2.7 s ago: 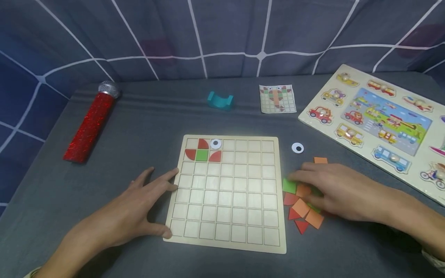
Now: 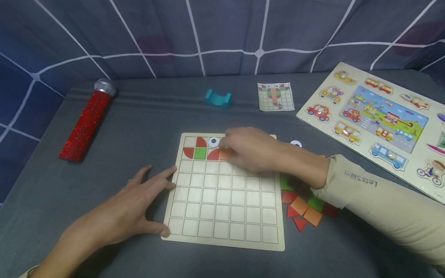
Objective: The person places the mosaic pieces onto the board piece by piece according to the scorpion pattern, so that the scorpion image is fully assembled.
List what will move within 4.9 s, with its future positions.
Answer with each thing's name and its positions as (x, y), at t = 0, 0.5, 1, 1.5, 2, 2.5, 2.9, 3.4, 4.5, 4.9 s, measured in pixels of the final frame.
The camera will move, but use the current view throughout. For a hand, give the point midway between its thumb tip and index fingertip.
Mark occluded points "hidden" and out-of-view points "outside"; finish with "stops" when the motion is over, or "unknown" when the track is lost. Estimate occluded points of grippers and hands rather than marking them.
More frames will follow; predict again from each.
red quarter-circle tile: hidden hidden hidden hidden (321, 170) (321, 170) (319, 171) (319, 170) (280, 156) (252, 154)
right hand: (224, 158) (229, 157) (261, 163) (281, 172) (306, 170) (316, 177) (315, 177) (316, 175) (275, 160) (251, 158)

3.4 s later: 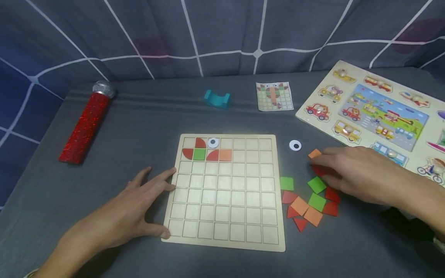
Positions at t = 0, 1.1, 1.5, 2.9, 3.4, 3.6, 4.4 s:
red quarter-circle tile: (319, 170) (279, 156) (251, 154) (237, 156) stops
right hand: (315, 175) (275, 160) (250, 158) (235, 156) (239, 159) (240, 158) (293, 154)

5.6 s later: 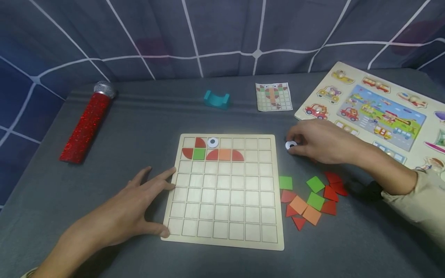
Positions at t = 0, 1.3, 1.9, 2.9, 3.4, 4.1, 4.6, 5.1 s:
round white eye piece: (291, 145) (236, 142) stops
right hand: (286, 147) (235, 146) (235, 145) (245, 154) (267, 166) (284, 187) (284, 186) (285, 181)

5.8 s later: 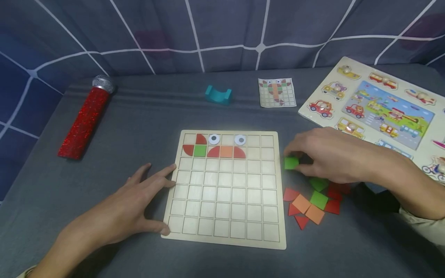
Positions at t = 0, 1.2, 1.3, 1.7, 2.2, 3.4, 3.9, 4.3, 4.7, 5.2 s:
green square tile: (291, 163) (254, 153) stops
red quarter-circle tile: (290, 195) (290, 195) (290, 195) (290, 195) (290, 195) (291, 194) (293, 196) (280, 177) (266, 156) (255, 137)
right hand: (288, 167) (254, 153) (255, 154) (254, 155) (265, 163) (288, 199) (294, 203) (275, 187) (266, 160) (253, 141)

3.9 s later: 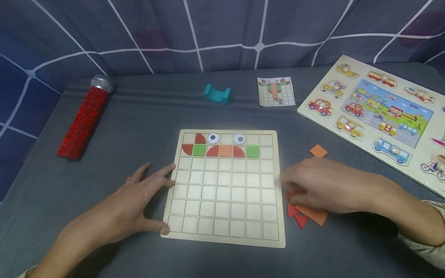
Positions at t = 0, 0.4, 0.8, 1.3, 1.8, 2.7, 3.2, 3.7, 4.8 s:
red quarter-circle tile: (292, 195) (280, 176) (266, 155) (254, 137) stops
right hand: (293, 202) (275, 186) (265, 159) (252, 141) (253, 137) (252, 141) (252, 137) (281, 154) (331, 177)

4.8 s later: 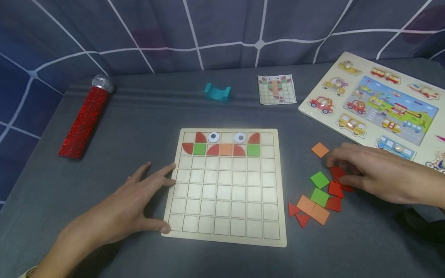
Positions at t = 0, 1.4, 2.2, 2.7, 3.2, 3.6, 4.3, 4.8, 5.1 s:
red quarter-circle tile: (338, 173) (271, 151) (268, 148) stops
right hand: (333, 176) (270, 151) (266, 151) (267, 150) (266, 151) (263, 151) (263, 150) (274, 158) (292, 170)

